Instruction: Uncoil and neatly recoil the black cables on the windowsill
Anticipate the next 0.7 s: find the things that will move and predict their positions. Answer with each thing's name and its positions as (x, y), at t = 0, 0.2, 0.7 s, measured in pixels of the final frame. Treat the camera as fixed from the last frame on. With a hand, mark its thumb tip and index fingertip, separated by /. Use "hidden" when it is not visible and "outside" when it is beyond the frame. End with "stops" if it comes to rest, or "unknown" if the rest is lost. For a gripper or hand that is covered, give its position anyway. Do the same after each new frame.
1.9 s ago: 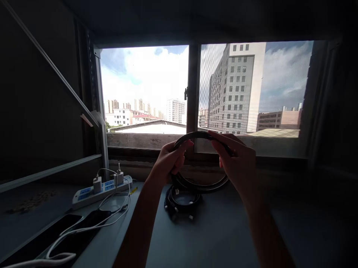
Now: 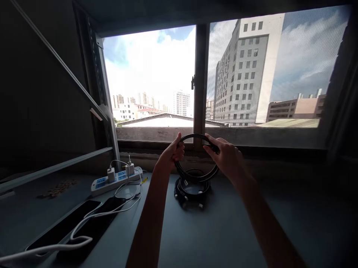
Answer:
coiled black cable: (197, 158) (197, 166) (194, 183)
left hand: (181, 133)/(181, 146) (184, 143)/(188, 155) (186, 173)/(183, 173)
right hand: (207, 146)/(206, 134) (207, 153)/(205, 147) (204, 176)/(206, 174)

